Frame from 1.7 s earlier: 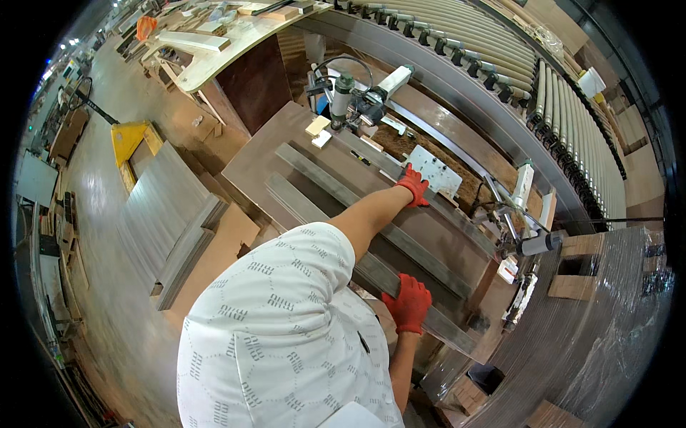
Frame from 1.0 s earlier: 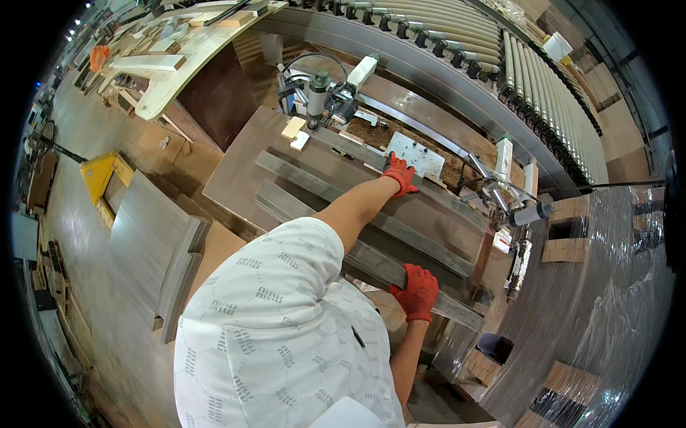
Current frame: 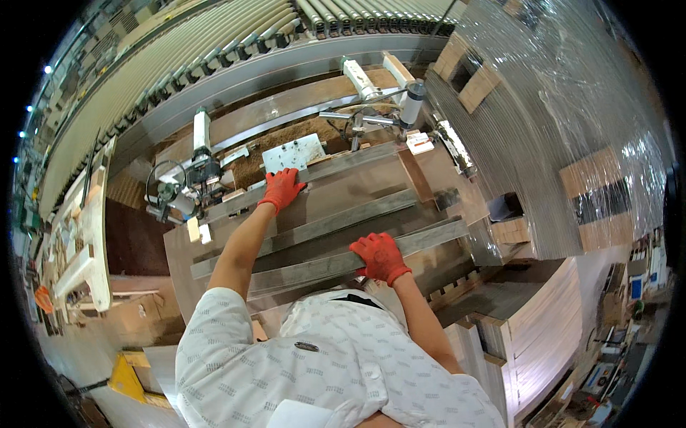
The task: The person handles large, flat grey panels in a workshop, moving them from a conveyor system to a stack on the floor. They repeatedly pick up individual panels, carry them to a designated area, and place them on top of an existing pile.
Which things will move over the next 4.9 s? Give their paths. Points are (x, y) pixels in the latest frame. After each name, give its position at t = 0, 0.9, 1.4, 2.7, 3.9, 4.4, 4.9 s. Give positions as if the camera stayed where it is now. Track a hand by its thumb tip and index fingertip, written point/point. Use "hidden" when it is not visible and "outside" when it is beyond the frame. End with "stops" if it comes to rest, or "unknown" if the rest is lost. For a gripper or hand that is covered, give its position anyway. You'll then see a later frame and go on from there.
long grey wood-grain strip: (298, 179) (298, 235) (301, 226) stops
long grey wood-grain strip: (343, 261) (337, 266) (329, 233) (296, 179) (306, 166) (291, 177) (291, 177)
long grey wood-grain strip: hidden hidden (346, 262) (346, 262) (346, 262) (346, 262) (319, 269)
left hand: (303, 184)/(295, 172) (291, 250)/(292, 230) (320, 254)/(313, 224) (291, 188)/(286, 175) (289, 184)/(278, 169) (298, 196)/(278, 176) (216, 290)/(217, 283)
right hand: (359, 270)/(355, 249) (352, 273)/(351, 249) (347, 243)/(344, 217) (352, 250)/(356, 231) (351, 274)/(345, 251) (447, 219)/(460, 211) (453, 209)/(445, 207)

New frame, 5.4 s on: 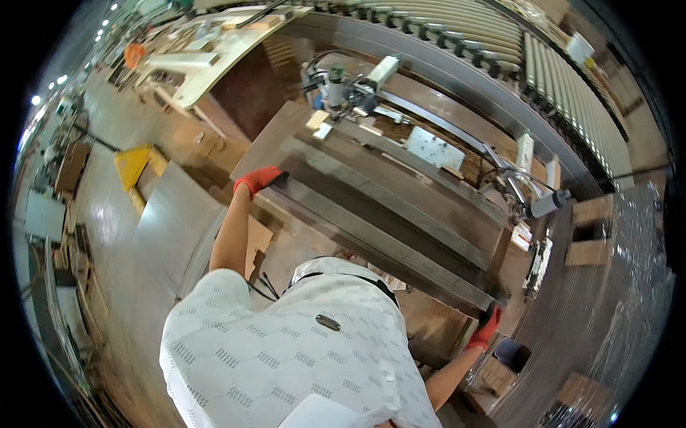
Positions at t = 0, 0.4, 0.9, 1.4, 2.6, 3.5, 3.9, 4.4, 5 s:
long grey wood-grain strip: (420, 166) (417, 168) (419, 171) (427, 171) (384, 205) stops
long grey wood-grain strip: (375, 238) (386, 252) (386, 252) (386, 252) (388, 245) (405, 196) (415, 193) (422, 186) (421, 174)
left hand: (283, 178)/(280, 172) (409, 180)/(412, 155) (415, 178)/(420, 163) (415, 171)/(421, 161) (381, 251)/(397, 227) (406, 207)/(411, 188) (413, 200)/(416, 184) (405, 184)/(413, 170) (407, 172)/(413, 159)
right hand: (495, 308)/(498, 301) (403, 267)/(423, 239) (391, 270)/(405, 253) (391, 269)/(405, 253) (400, 269)/(417, 249) (393, 276)/(411, 260) (396, 280)/(411, 264) (399, 272)/(407, 258) (397, 273)/(406, 258)

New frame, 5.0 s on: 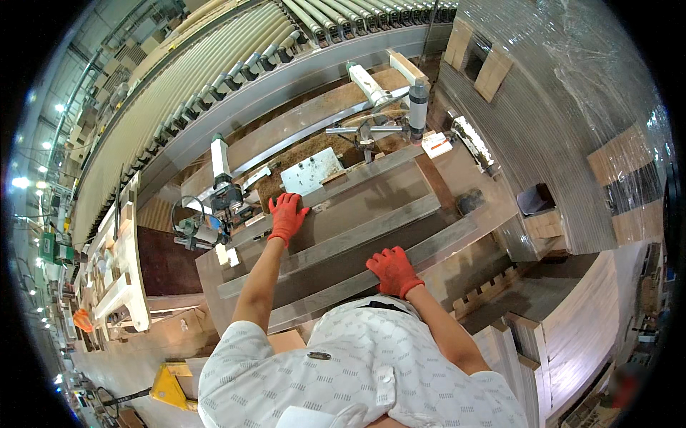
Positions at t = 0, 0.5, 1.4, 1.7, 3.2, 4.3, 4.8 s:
long grey wood-grain strip: (317, 197) (325, 194) (320, 187) (317, 191) (313, 186) (319, 195) (330, 239)
left hand: (307, 209)/(299, 197) (337, 196)/(323, 186) (343, 194)/(323, 180) (341, 193)/(323, 182) (344, 186)/(323, 171) (325, 201)/(317, 188) (318, 258)/(310, 239)
right hand: (380, 282)/(373, 267) (383, 280)/(376, 261) (386, 276)/(378, 258) (377, 275)/(378, 266) (380, 266)/(370, 251) (382, 283)/(372, 266) (375, 292)/(367, 270)

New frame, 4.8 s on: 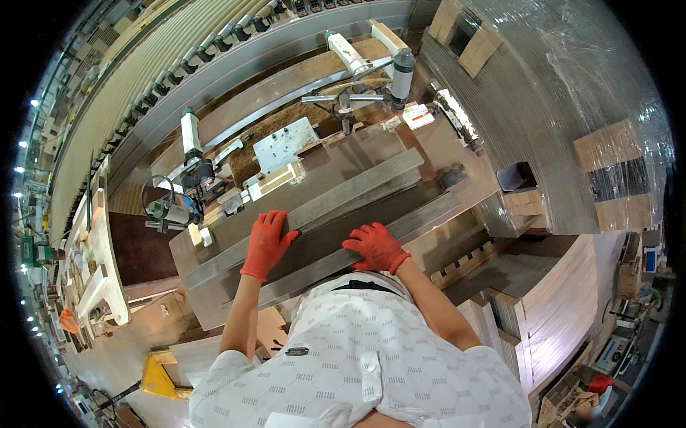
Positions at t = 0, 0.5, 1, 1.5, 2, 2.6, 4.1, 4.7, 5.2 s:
long grey wood-grain strip: (338, 261) (335, 243) (301, 174) (295, 164) (294, 166) (296, 165) (289, 168) stops
left hand: (294, 234)/(285, 214) (320, 268)/(315, 238) (283, 193)/(279, 175) (285, 179)/(276, 166) (301, 177)/(286, 164) (309, 168)/(286, 160) (315, 164)/(293, 153) (311, 169)/(292, 158) (297, 174)/(287, 161)
right hand: (354, 268)/(345, 246) (351, 252)/(342, 227) (352, 231)/(353, 214) (357, 240)/(360, 227) (365, 260)/(352, 238) stops

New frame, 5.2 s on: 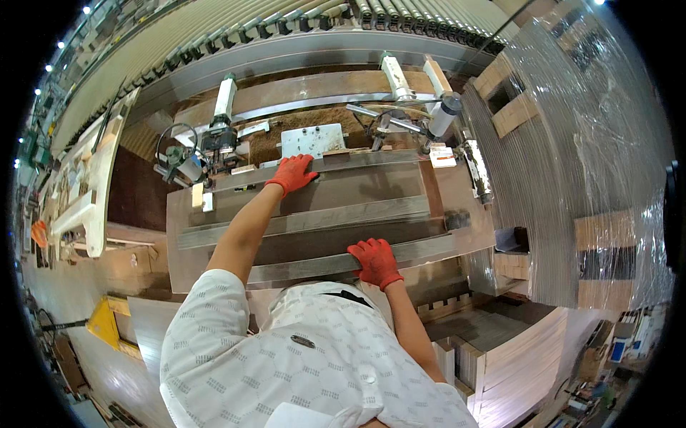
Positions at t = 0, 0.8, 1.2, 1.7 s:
long grey wood-grain strip: (311, 167) (333, 191) (311, 216) (318, 216)
left hand: (315, 174)/(310, 159) (312, 204)/(313, 185) (286, 233)/(288, 212) (323, 272)/(328, 241)
right hand: (357, 272)/(351, 250) (349, 257)/(357, 228) (342, 244)/(344, 220) (345, 274)/(337, 254)

